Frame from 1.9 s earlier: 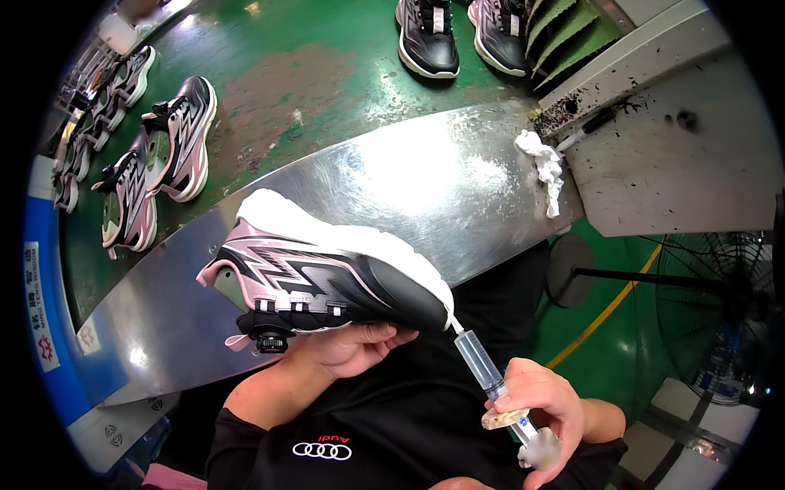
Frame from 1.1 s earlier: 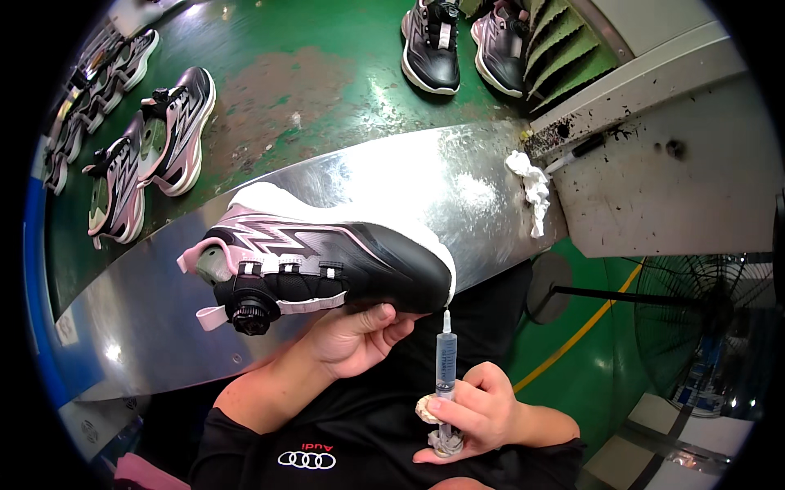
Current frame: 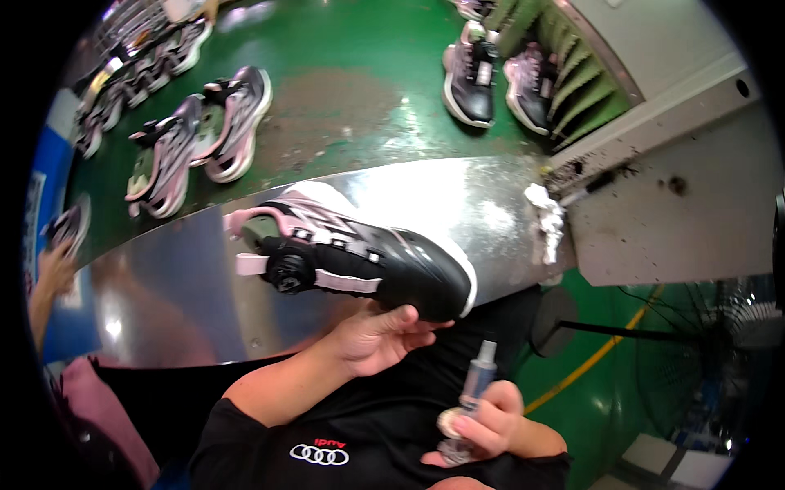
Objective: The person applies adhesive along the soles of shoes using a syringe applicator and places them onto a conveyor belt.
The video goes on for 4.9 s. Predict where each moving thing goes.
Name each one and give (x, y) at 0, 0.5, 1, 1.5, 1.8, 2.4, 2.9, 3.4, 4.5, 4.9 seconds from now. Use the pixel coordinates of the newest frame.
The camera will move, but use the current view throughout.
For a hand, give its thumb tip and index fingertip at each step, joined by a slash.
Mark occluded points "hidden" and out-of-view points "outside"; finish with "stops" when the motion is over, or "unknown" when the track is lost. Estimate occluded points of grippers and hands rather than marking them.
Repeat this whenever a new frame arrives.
clear syringe applicator: (471, 399) (454, 298) (390, 254) (372, 234) (367, 232) (368, 244) (437, 237) (455, 240) (466, 246) (491, 257)
black and pink sneaker: (350, 257) (270, 284) (285, 272) (281, 270) (278, 270) (275, 274) (267, 259) (417, 64) (424, 67) (424, 67)
black and pink sneaker: (233, 125) (233, 125) (233, 125) (233, 125) (233, 125) (233, 125) (233, 125) (233, 125) (246, 169) (292, 236)
left hand: (401, 309)/(430, 291) (205, 350)/(200, 325) (281, 324)/(237, 252) (273, 321)/(239, 256) (270, 323)/(240, 260) (268, 323)/(235, 260) (251, 281)/(215, 223) (417, 62)/(410, 48) (224, 196)/(210, 152) (238, 252)/(226, 206)
right hand: (429, 442)/(456, 413) (417, 375)/(454, 301) (359, 340)/(391, 243) (344, 319)/(369, 228) (338, 322)/(371, 217) (341, 330)/(366, 236) (397, 311)/(435, 226) (409, 302)/(456, 236) (425, 302)/(465, 238) (469, 317)/(492, 254)

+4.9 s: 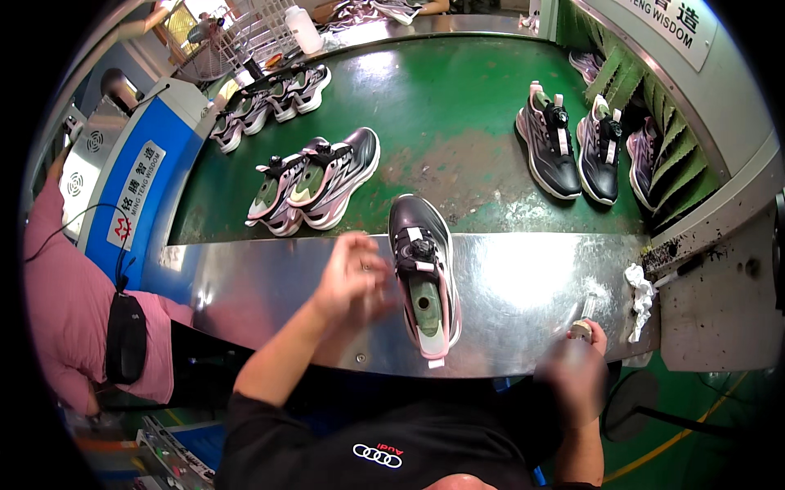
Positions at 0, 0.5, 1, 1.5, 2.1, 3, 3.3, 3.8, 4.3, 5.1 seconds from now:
clear syringe applicator: (583, 326) (583, 342) (538, 334) (500, 346) (484, 352) (492, 349) (490, 351) (481, 363) (477, 389) (480, 400)
black and pink sneaker: (424, 277) (439, 289) (413, 313) (416, 329) (412, 334) (393, 303) (390, 291) stops
left hand: (377, 278)/(371, 238) (427, 219)/(417, 201) (387, 296)/(391, 232) (399, 330)/(401, 258) (393, 332)/(396, 260) (360, 274)/(381, 225) (362, 250)/(403, 222) (353, 226)/(393, 210) (340, 219)/(378, 209) (338, 213)/(371, 208)
right hand: (552, 374)/(584, 324) (562, 399)/(588, 340) (637, 442)/(550, 329) (643, 427)/(512, 335) (600, 448)/(499, 343) (563, 443)/(491, 341) (548, 439)/(486, 340) (529, 450)/(476, 356) (522, 472)/(474, 386) (521, 474)/(480, 398)

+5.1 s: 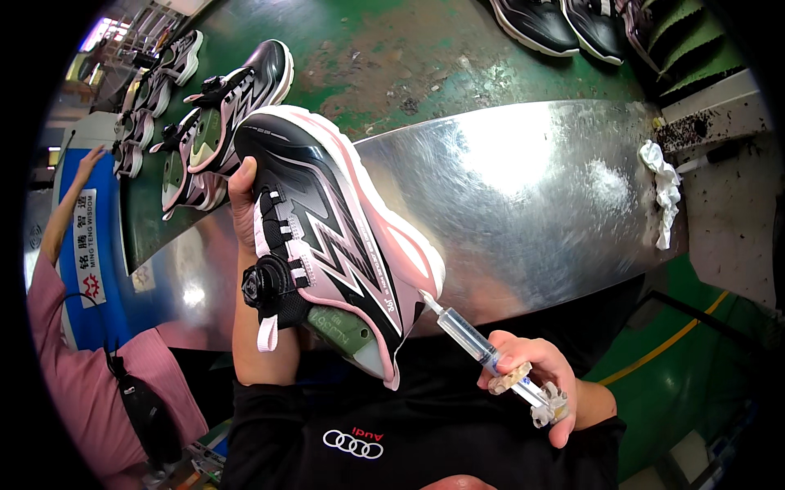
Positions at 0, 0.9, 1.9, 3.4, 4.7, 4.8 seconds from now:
clear syringe applicator: (497, 364) (470, 346) (449, 367) (535, 460) (506, 422) (504, 422)
black and pink sneaker: (337, 239) (307, 264) (342, 298) (395, 290) (396, 260) (395, 257)
left hand: (240, 159)/(283, 132) (216, 260)/(232, 238) (293, 384)/(304, 330) (464, 358)/(486, 311) (463, 340)/(501, 303) (461, 338)/(500, 302)
right hand: (560, 453)/(497, 365) (491, 437)/(466, 343) (462, 461)/(440, 367) outside/(516, 487) (464, 462)/(481, 441) (463, 463)/(480, 441)

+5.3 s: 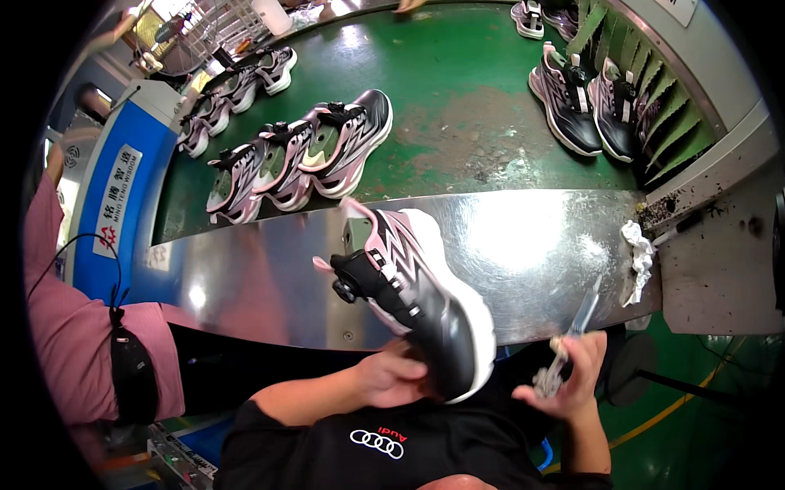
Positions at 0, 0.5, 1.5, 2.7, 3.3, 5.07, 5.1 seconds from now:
clear syringe applicator: (572, 339) (561, 288) (550, 277) (577, 307) (507, 331) (497, 333) (498, 334)
black and pink sneaker: (415, 294) (479, 142) (520, 102) stops
black and pink sneaker: (347, 142) (347, 142) (321, 147) (407, 277) (403, 308) (381, 278) (382, 277)
left hand: (412, 374)/(446, 341) (468, 200)/(478, 188) (299, 162)/(287, 142) (368, 237)/(374, 183) (384, 306)/(383, 229) (334, 214)/(377, 184) (334, 213)/(377, 184)
right hand: (512, 394)/(562, 344) (518, 326)/(560, 281) (508, 320)/(547, 273) (615, 409)/(579, 289) (646, 422)/(524, 322) (567, 419)/(494, 325) (566, 421)/(492, 327)

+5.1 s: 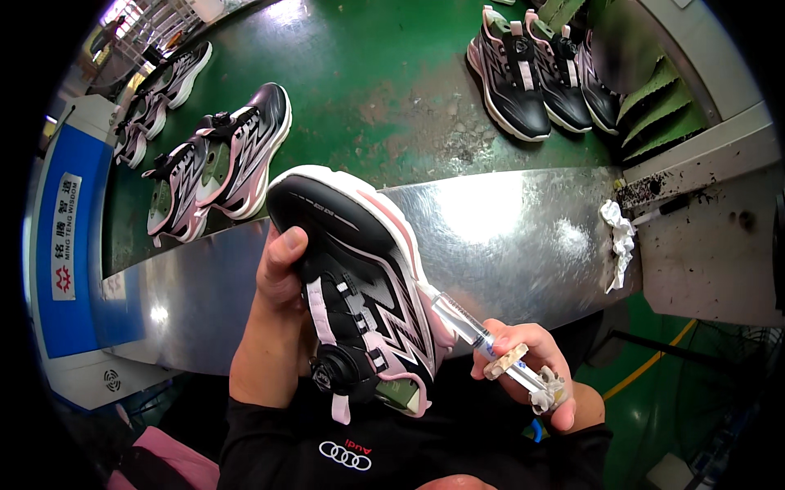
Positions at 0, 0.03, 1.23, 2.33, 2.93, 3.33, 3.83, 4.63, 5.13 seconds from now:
clear syringe applicator: (495, 352) (496, 352) (493, 394) (460, 382) (453, 393) (462, 412) (516, 462) (521, 452) (502, 435)
black and pink sneaker: (358, 292) (359, 290) (351, 284) (323, 315) (359, 337) (372, 329) (391, 327) (418, 308) (420, 286)
left hand: (296, 230)/(346, 182) (296, 229)/(346, 182) (282, 195)/(317, 176) (224, 319)/(240, 310) (290, 405)/(294, 351) (344, 419)/(358, 363) (401, 408)/(434, 369) (477, 360)/(495, 316) (470, 348)/(501, 324)
right hand: (571, 435)/(491, 342) (569, 436)/(490, 344) (547, 458)/(493, 392) (477, 455)/(461, 381) (466, 469)/(451, 394) (481, 488)/(455, 412) outside/(508, 470) outside/(511, 466) (457, 482)/(487, 447)

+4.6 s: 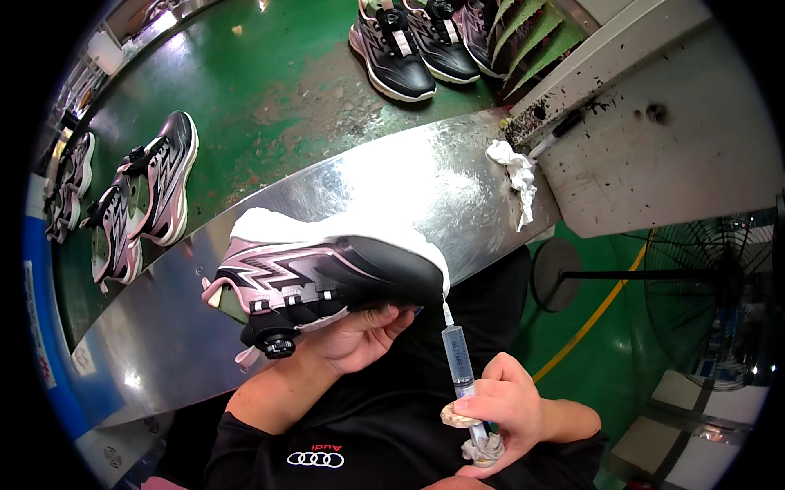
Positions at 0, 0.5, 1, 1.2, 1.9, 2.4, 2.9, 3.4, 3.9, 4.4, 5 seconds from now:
clear syringe applicator: (465, 392) (444, 382) (436, 383) (437, 385) (492, 341) (437, 241) (430, 237) (434, 236) (471, 249) (467, 270) (301, 377)
black and pink sneaker: (321, 276) (318, 254) (314, 253) (312, 259) (304, 281) (294, 160) (352, 57) stops
black and pink sneaker: (161, 179) (161, 179) (161, 179) (161, 179) (161, 179) (161, 179) (161, 179) (165, 200) (230, 260) (242, 273) (266, 325)
left hand: (390, 312)/(396, 267) (375, 299)/(402, 272) (369, 300)/(398, 275) unknown
right hand: (458, 475)/(454, 407) (421, 443)/(426, 395) (414, 435)/(419, 396) (413, 435)/(418, 397) (437, 403)/(481, 351) (406, 294)/(432, 233) (402, 293)/(431, 231) (402, 295)/(431, 231) (446, 304)/(464, 231) (490, 358)/(470, 243) (571, 476)/(300, 381)

